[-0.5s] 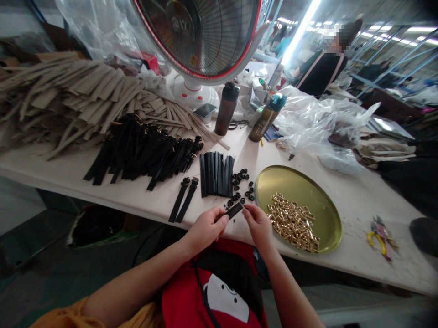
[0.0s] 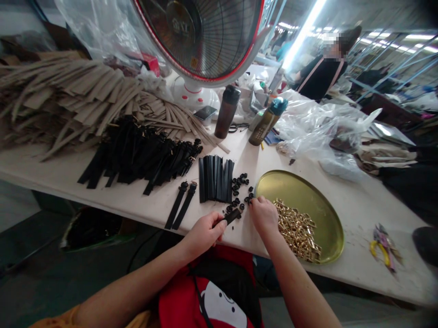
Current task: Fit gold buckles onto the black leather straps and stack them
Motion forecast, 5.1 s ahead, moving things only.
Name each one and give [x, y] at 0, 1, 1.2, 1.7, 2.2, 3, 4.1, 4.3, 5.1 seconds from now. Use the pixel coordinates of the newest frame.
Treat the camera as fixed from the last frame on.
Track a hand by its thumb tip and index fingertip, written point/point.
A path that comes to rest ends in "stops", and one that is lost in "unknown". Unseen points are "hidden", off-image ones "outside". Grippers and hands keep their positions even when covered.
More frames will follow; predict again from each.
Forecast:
black leather strap: [230, 218] [228, 225] [234, 222] [229, 235] [224, 235] [218, 216] [229, 237] [228, 236] [230, 219]
black keeper loop: [248, 200] [247, 212] [245, 217] [235, 230] [239, 217] stops
black keeper loop: hidden hidden hidden hidden hidden [243, 188] [238, 232] [232, 236] hidden
left hand: [227, 222]/[225, 227] [225, 231]/[223, 236] [230, 229]/[228, 234] [231, 241]/[231, 249] [229, 238]/[226, 246] [221, 218]/[220, 227] [228, 244]/[233, 243] [227, 242]/[233, 235] [229, 224]/[226, 232]
right hand: [254, 205]/[255, 206] [250, 213]/[250, 214] [249, 220]/[249, 220] [237, 235]/[238, 236] [243, 219]/[244, 223] [244, 191]/[245, 190] [240, 235]/[239, 229] [238, 237]/[239, 234] [259, 216]/[254, 214]

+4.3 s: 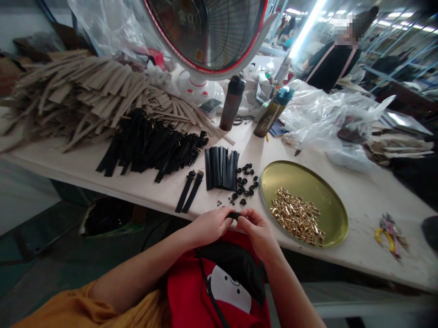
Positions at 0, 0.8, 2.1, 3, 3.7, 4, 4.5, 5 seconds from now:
black leather strap: [233, 216] [235, 201] [229, 207] [233, 220] [239, 223] stops
gold buckle: hidden hidden [238, 216] [239, 216] [231, 225] [230, 229] [229, 224] [231, 227]
left hand: [232, 220]/[237, 215] [234, 205]/[231, 213] [237, 214]/[234, 219] [231, 225]/[233, 227] [235, 228]/[230, 233] stops
right hand: [243, 216]/[243, 214] [262, 200]/[258, 199] [238, 220]/[239, 212] [242, 215]/[243, 214] [240, 223]/[236, 226] [233, 231]/[232, 225] [236, 228]/[234, 224] [236, 229]/[236, 226]

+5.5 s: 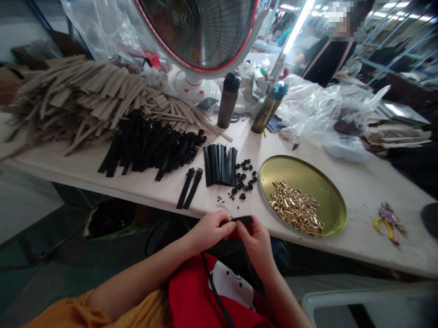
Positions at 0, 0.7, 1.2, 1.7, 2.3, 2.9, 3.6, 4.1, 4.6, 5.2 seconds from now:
black leather strap: [241, 220] [231, 194] [233, 199] [231, 198] [228, 197] [227, 193] [224, 190] [222, 200] [223, 206] [226, 216]
gold buckle: [231, 220] hidden hidden hidden hidden hidden hidden hidden [218, 206] [223, 216]
black keeper loop: hidden hidden hidden hidden hidden [249, 170] [237, 178] [232, 196] [230, 204] [230, 214]
left hand: [236, 224]/[229, 232] [231, 195]/[229, 203] [233, 200]/[230, 208] [230, 199]/[228, 207] [228, 199]/[226, 206] [227, 194]/[224, 202] [223, 193]/[222, 200] [221, 203]/[221, 209] [220, 210]/[222, 216] [223, 221]/[228, 214]
right hand: [236, 224]/[237, 225] [279, 187]/[278, 187] [269, 184]/[271, 188] [253, 171]/[257, 174] [253, 168]/[254, 168] [251, 169]/[249, 166] [239, 174]/[238, 179] [235, 198]/[237, 195] [232, 205]/[234, 206] [232, 214]/[233, 212]

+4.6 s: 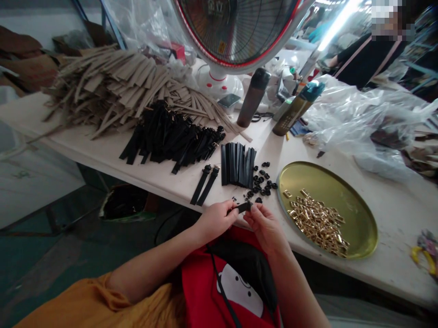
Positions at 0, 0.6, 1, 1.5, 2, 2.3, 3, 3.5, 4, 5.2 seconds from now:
black leather strap: [242, 208] [244, 219] [245, 218] [241, 224] [237, 228] [236, 228] [236, 232] [237, 236] [239, 245] [236, 239]
gold buckle: [235, 207] [240, 218] [236, 214] [249, 221] [253, 226] [257, 227] [256, 228] [255, 236] [257, 244] [255, 242]
black keeper loop: [248, 206] [248, 217] hidden hidden hidden hidden hidden hidden hidden hidden
left hand: [239, 211]/[238, 218] [241, 224]/[246, 216] [239, 218]/[238, 212] [244, 223]/[240, 222] [238, 231]/[239, 229] [238, 233]/[235, 234] [240, 239]/[238, 238] [236, 240]/[236, 238] [237, 248]/[240, 246] [237, 242]/[240, 237]
right hand: [252, 208]/[253, 209] [250, 218]/[250, 215] [254, 216]/[246, 216] [247, 225]/[245, 227] [249, 224]/[249, 231] [249, 225]/[251, 231] [246, 227]/[253, 232] [242, 233]/[244, 234] [243, 243]/[245, 245] [246, 235]/[246, 236]

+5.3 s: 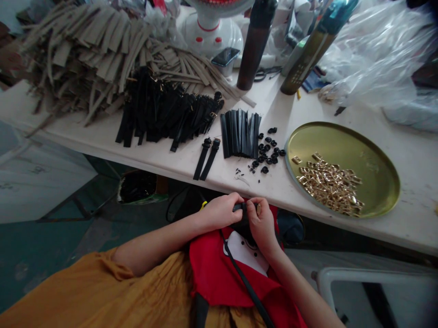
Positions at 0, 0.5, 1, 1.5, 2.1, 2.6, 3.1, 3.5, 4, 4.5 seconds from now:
black leather strap: [240, 208] [245, 201] [240, 200] [242, 209] [242, 214] [240, 217] [226, 221] [231, 200] [226, 206] [226, 204]
gold buckle: [259, 209] [259, 204] [261, 205] [261, 209] [264, 213] [265, 215] [265, 217] [267, 211] [265, 214] [264, 216]
left hand: [241, 211]/[244, 205] [245, 206]/[242, 202] [242, 204]/[246, 201] [244, 209]/[246, 209] [244, 214]/[246, 215] [245, 213]/[247, 219] [253, 213]/[244, 214] [248, 210]/[249, 213] [246, 210]/[243, 211] [248, 212]/[244, 212]
right hand: [250, 202]/[250, 204] [250, 197]/[250, 200] [251, 201]/[251, 200] [252, 204]/[251, 204] [253, 208]/[249, 205] [252, 211]/[248, 203] [252, 211]/[248, 204] [258, 203]/[254, 197] [255, 206]/[249, 202] [254, 208]/[248, 201]

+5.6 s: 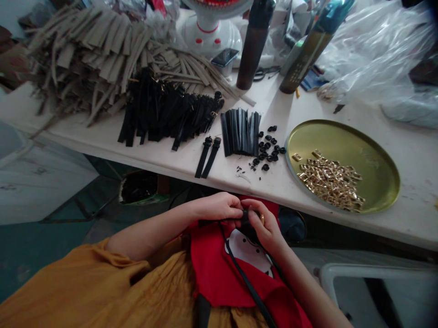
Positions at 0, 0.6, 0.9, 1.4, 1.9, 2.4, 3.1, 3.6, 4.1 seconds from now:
black leather strap: [229, 220] [230, 221] [239, 210] [241, 208] [241, 208] [241, 209] [240, 210] [238, 206] [220, 175]
gold buckle: [262, 219] [260, 218] [260, 209] [256, 205] hidden hidden hidden hidden hidden
left hand: [244, 216]/[241, 222] [245, 215]/[243, 221] [244, 217]/[241, 219] [249, 218]/[243, 220] [244, 215]/[237, 222] [240, 215]/[233, 224] [245, 215]/[238, 221] [232, 209]/[232, 214] [216, 176]/[219, 181]
right hand: [250, 213]/[243, 204] [249, 213]/[241, 203] [250, 203]/[245, 195] [251, 203]/[245, 193] [252, 206]/[246, 203] [245, 212]/[245, 209] [246, 210]/[244, 211] [239, 212]/[231, 203] [225, 180]/[219, 169]

